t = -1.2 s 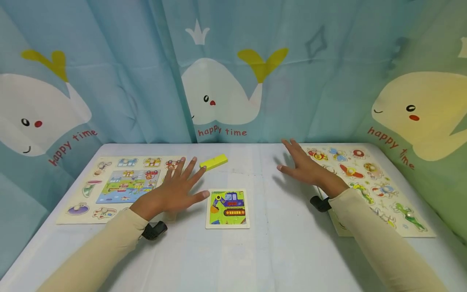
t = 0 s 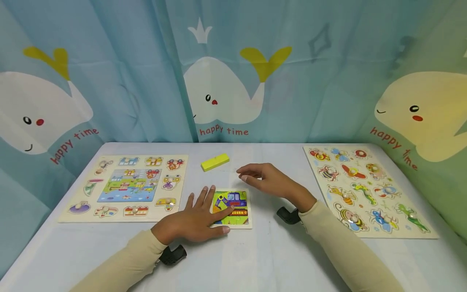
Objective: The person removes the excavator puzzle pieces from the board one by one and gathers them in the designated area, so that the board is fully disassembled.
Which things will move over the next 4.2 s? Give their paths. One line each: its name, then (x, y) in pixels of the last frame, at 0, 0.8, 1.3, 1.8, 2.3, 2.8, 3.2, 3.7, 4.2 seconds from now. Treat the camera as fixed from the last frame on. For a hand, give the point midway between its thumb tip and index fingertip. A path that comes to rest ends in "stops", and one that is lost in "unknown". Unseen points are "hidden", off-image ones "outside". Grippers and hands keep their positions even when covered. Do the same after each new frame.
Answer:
green jigsaw piece with excavator arm: (220, 197) (220, 197) (220, 197) (220, 197) (220, 197) (219, 195) (219, 195) (226, 190) (242, 185)
right hand: (248, 176) (231, 192) (228, 193) (229, 197) (228, 195) (228, 189) (226, 192) (232, 184) (250, 179)

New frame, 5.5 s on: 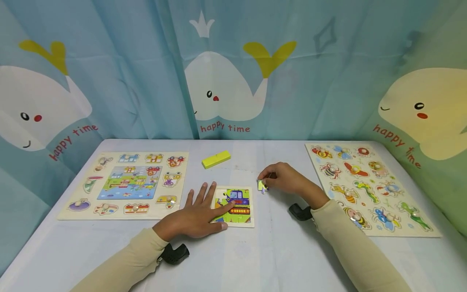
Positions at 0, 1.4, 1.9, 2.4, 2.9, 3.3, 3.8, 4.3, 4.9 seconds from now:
left hand: (239, 214) (241, 216) (243, 221) (243, 225) unknown
right hand: (272, 181) (271, 181) (263, 179) (252, 186) (243, 189) (238, 192) stops

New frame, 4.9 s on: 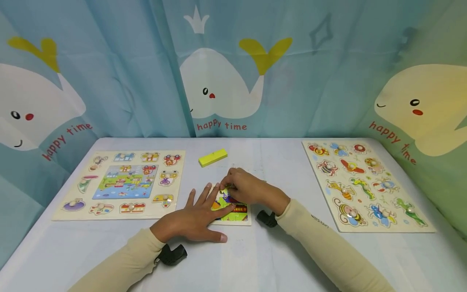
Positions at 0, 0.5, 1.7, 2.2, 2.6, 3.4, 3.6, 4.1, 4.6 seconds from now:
jigsaw piece with blue cab window: (227, 194) (228, 192) (232, 189) (234, 187) (240, 186) (262, 184) (268, 185) (273, 185) (276, 186)
right hand: (234, 192) (234, 192) (241, 186) (244, 183) (250, 181) (271, 180) (276, 180) (283, 182) (285, 182)

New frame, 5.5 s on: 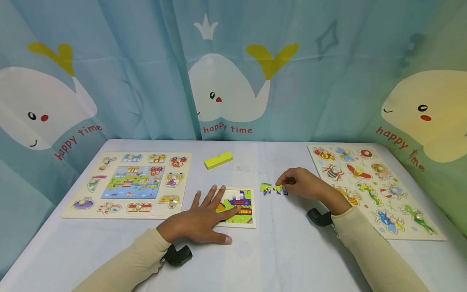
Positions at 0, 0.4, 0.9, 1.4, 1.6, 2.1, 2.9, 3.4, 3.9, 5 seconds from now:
right hand: (291, 186) (290, 186) (291, 186) (290, 183) (288, 176) (278, 176) (254, 188) (251, 193) (251, 196) (253, 190)

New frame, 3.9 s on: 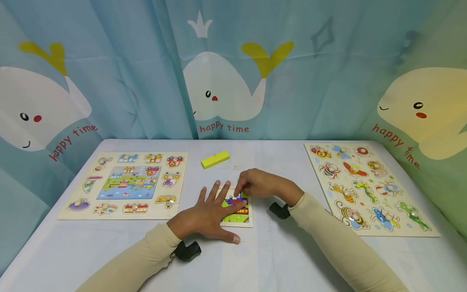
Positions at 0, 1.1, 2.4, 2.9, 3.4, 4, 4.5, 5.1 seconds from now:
green jigsaw piece with excavator rear: (244, 195) (243, 193) (273, 190) (287, 190) (296, 191) stops
right hand: (248, 195) (250, 189) (280, 184) (295, 185) (303, 186) (303, 186) (302, 189) (301, 179)

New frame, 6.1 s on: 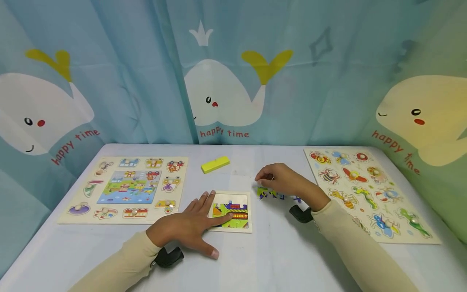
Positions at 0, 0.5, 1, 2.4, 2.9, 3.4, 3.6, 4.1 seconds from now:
jigsaw piece with orange excavator bucket: (219, 210) (219, 210) (219, 210) (219, 210) (218, 208) (219, 206) (223, 203) (236, 200)
right hand: (268, 182) (247, 187) (233, 195) (227, 203) (227, 205) (229, 200) (234, 197) (247, 195)

